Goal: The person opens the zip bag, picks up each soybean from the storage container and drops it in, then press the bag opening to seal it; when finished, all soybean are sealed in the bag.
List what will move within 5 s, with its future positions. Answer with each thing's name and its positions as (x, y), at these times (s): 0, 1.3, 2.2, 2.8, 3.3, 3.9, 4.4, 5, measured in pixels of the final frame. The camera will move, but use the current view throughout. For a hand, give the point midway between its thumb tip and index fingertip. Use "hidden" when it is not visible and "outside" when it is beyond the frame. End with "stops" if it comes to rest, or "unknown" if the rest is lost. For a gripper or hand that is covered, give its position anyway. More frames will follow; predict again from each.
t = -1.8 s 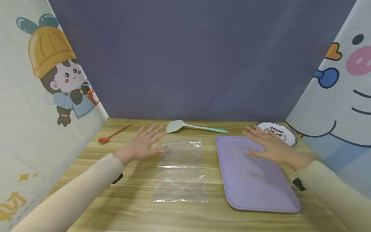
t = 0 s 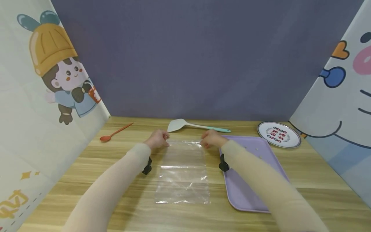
clear plastic zip bag: (183, 171) (188, 158) (189, 166) (188, 167) (188, 168) stops
left hand: (170, 142) (173, 128) (172, 145) (173, 145) (174, 144) (193, 146) stops
right hand: (203, 142) (210, 129) (215, 146) (196, 144) stops

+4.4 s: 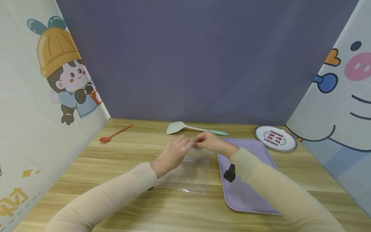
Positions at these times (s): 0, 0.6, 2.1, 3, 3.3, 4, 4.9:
clear plastic zip bag: (187, 169) (187, 171) (190, 161) stops
left hand: (192, 144) (190, 145) (196, 169) (192, 153) (191, 151) (187, 145) (181, 144)
right hand: (193, 146) (195, 146) (197, 135) (197, 142) (203, 147) (205, 145) (210, 144)

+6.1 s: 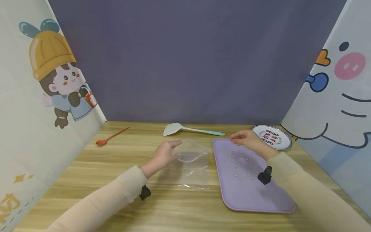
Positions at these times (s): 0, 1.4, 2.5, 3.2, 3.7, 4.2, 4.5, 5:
small yellow soybean: (251, 151) (250, 152) (217, 137) (190, 142) hidden hidden hidden hidden
right hand: (233, 140) (254, 154) (219, 137) (191, 143) (192, 143) (210, 140) (222, 141) (240, 145)

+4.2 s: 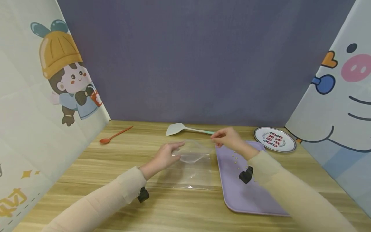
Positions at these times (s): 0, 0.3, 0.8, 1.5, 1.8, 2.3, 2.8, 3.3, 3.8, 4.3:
small yellow soybean: (243, 151) (243, 151) (243, 151) (243, 152) (243, 151) (243, 147) (230, 140) (209, 139) (196, 142) hidden
right hand: (213, 140) (226, 141) (243, 146) (245, 153) (246, 152) (245, 147) (233, 141) (212, 141) (197, 143) (201, 142)

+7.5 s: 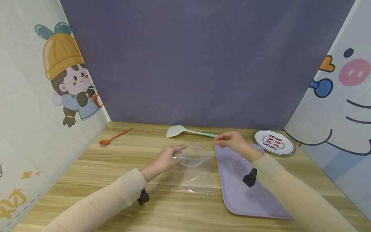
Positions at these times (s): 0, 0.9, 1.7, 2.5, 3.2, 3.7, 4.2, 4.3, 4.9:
small yellow soybean: (216, 140) (195, 144) hidden hidden hidden hidden hidden hidden hidden
small yellow soybean: (233, 159) (233, 159) (233, 159) (233, 159) (232, 157) (231, 152) (225, 142) (222, 142) (205, 143)
right hand: (218, 142) (198, 146) (222, 143) (235, 156) (234, 159) (233, 153) (227, 144) (225, 143) (206, 144)

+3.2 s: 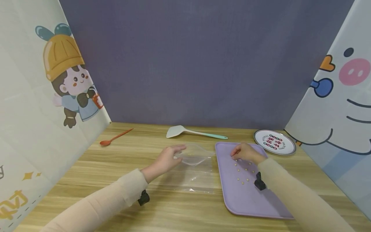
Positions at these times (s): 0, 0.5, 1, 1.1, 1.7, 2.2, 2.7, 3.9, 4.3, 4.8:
small yellow soybean: (232, 157) (232, 152) (225, 142) (223, 142) (205, 143) (197, 146) hidden hidden hidden hidden
right hand: (235, 159) (233, 153) (227, 144) (225, 143) (206, 144) (200, 147) (207, 145) (248, 158) (247, 161) (246, 156)

